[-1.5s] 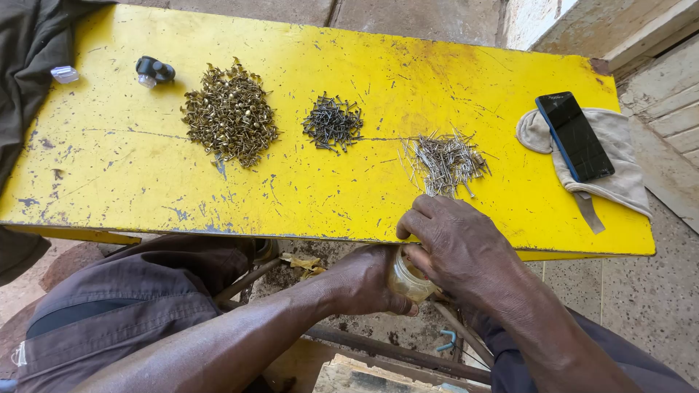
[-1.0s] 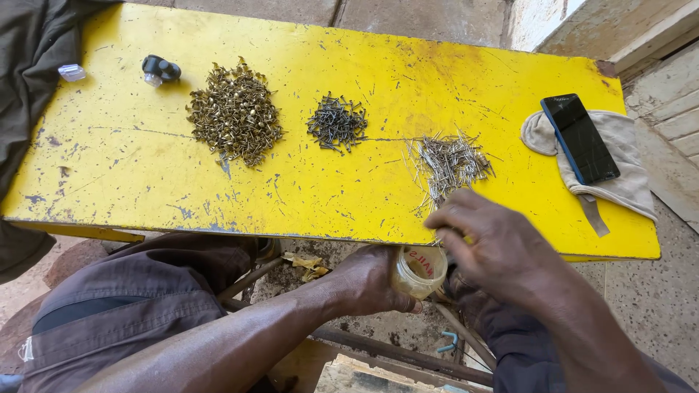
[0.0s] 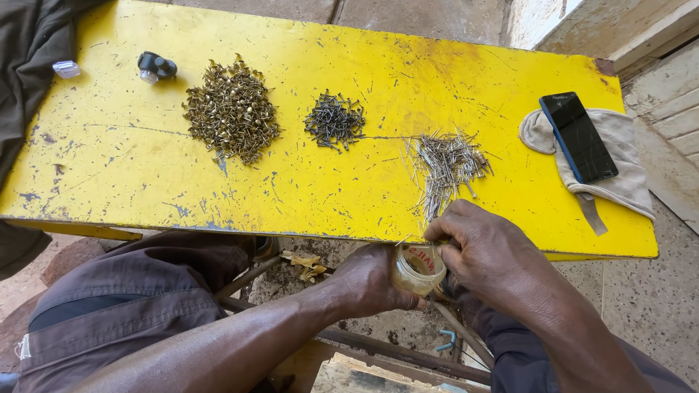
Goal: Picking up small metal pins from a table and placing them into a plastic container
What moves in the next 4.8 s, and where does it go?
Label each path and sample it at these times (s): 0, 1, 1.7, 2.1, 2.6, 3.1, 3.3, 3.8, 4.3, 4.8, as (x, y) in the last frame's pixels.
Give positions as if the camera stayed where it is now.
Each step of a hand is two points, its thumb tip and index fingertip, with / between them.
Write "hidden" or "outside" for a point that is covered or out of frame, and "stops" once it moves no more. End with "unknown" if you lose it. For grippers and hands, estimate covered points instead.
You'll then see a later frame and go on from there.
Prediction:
left hand: (420, 306)/(417, 268) (417, 307)/(416, 266) (419, 307)/(417, 243) (418, 306)/(420, 249) (416, 306)/(416, 253) (416, 305)/(418, 249) (419, 307)/(419, 242) (415, 307)/(417, 265) (424, 302)/(414, 261) (420, 308)/(418, 249)
right hand: (445, 247)/(431, 242) (437, 247)/(423, 252) (457, 227)/(433, 199) (449, 232)/(430, 219) (445, 236)/(429, 232) (405, 235)/(413, 211) (421, 228)/(419, 220) (430, 245)/(422, 243) (438, 195)/(426, 174) (472, 194)/(461, 185)

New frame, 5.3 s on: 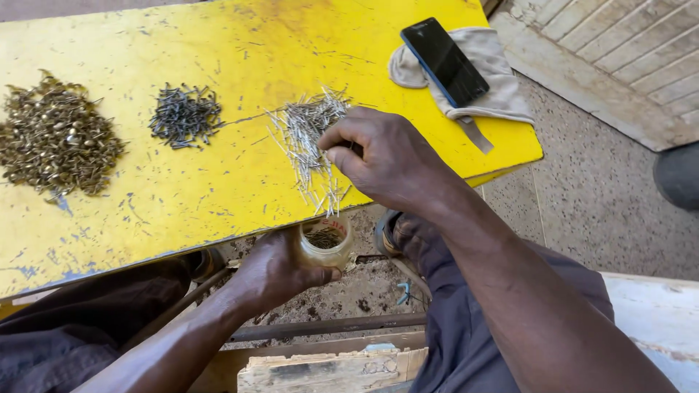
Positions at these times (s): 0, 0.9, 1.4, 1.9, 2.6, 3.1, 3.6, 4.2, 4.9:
small clear plastic jar: (324, 242) (339, 248) (338, 248) (336, 249) (343, 248) stops
bunch of silver metal pins: (309, 136) (335, 144) (337, 140) (332, 138) (334, 142) (334, 142) (332, 143) (334, 141) (323, 139)
left hand: (342, 275)/(330, 223) (351, 286)/(329, 229) (344, 282)/(334, 241) (343, 277)/(334, 238) (350, 285)/(337, 230) stops
right hand: (333, 152)/(321, 147) (370, 170)/(355, 170) (356, 203)/(348, 207) (347, 174)/(327, 161) (371, 215)/(369, 213) (368, 203)/(368, 205) (356, 222)/(350, 225) (350, 183)/(324, 182) (308, 205)/(311, 166)

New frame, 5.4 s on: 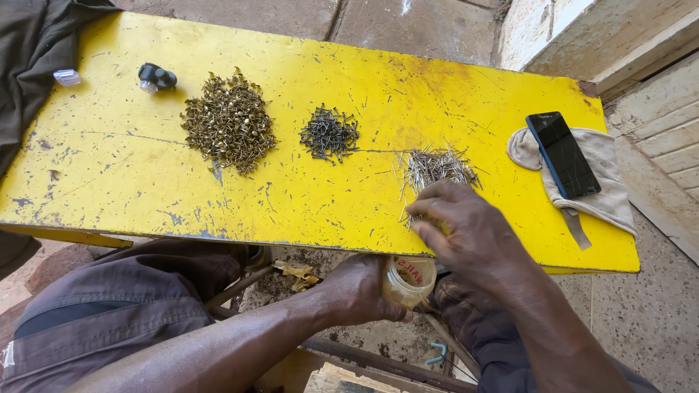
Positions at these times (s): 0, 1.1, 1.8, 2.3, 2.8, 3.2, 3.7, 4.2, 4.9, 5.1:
left hand: (410, 319)/(407, 250) (407, 321)/(406, 258) (410, 320)/(406, 258) (409, 321)/(406, 252) (408, 322)/(406, 265) (408, 322)/(406, 254) (412, 315)/(406, 270) (410, 322)/(410, 256) (410, 322)/(409, 269) (414, 325)/(410, 262)
right hand: (414, 225)/(407, 212) (437, 236)/(406, 232) (443, 234)/(419, 231) (420, 218)/(395, 189) (467, 212)/(447, 204) (447, 232)/(439, 220) (433, 223)/(433, 221) (455, 213)/(456, 212) (466, 180)/(463, 172) (474, 210)/(465, 202)

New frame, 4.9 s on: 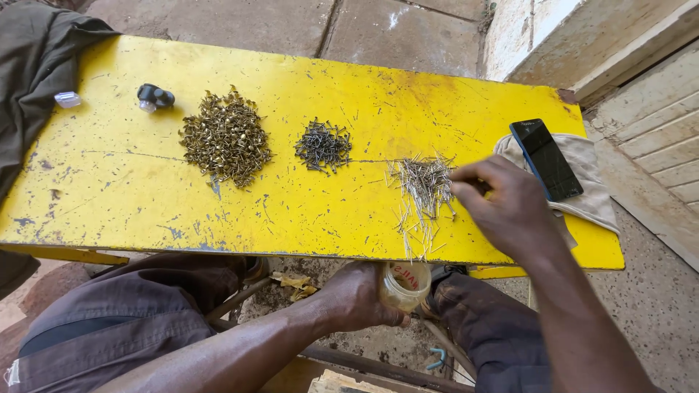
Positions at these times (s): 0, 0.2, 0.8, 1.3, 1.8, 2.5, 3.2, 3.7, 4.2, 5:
bunch of silver metal pins: (423, 188) (427, 188) (422, 187) (443, 175) (424, 187) (422, 189) stops
right hand: (455, 185)/(452, 177) (464, 213)/(456, 205) (438, 219)/(439, 221) (377, 190)/(381, 194) (455, 202)/(444, 195) (446, 206)/(435, 203) (447, 207)/(442, 204) (458, 219)/(451, 211) (488, 206)/(475, 202) (459, 216)/(446, 208)

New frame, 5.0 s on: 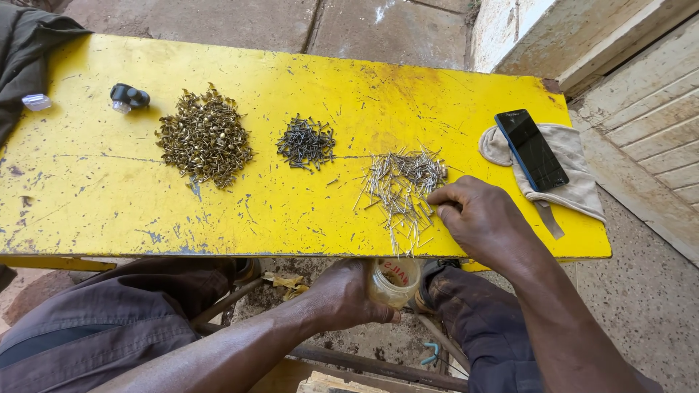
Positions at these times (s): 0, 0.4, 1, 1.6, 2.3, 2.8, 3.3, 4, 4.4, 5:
right hand: (444, 209)/(431, 202) (438, 206)/(416, 199) (420, 240)/(404, 234) (416, 210)/(401, 199) (368, 226)/(388, 203) (394, 213)/(395, 213) (389, 240)/(394, 224) (401, 243)/(394, 239) (419, 225)/(402, 225) (410, 205)/(390, 198)

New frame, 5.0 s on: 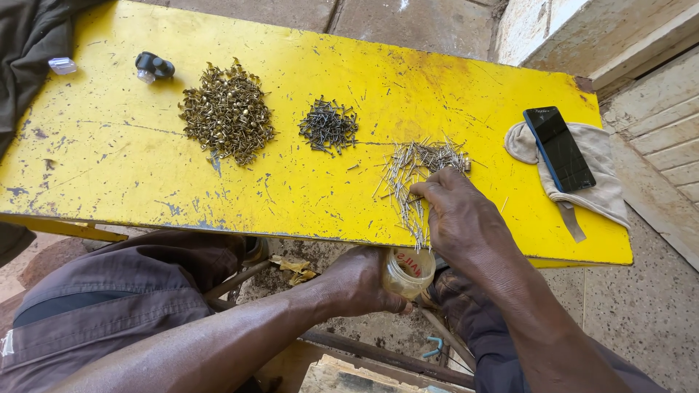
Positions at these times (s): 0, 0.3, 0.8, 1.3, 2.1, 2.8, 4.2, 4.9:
bunch of silver metal pins: (415, 175) (416, 174) (434, 162) (437, 162) (418, 173) (435, 164) stops
right hand: (432, 198)/(411, 189) (433, 212)/(415, 210) (402, 200)/(377, 185) (358, 178)/(338, 169) (443, 177)/(421, 178) (408, 221)/(395, 221) (416, 226)/(418, 215) (416, 240)/(417, 228)

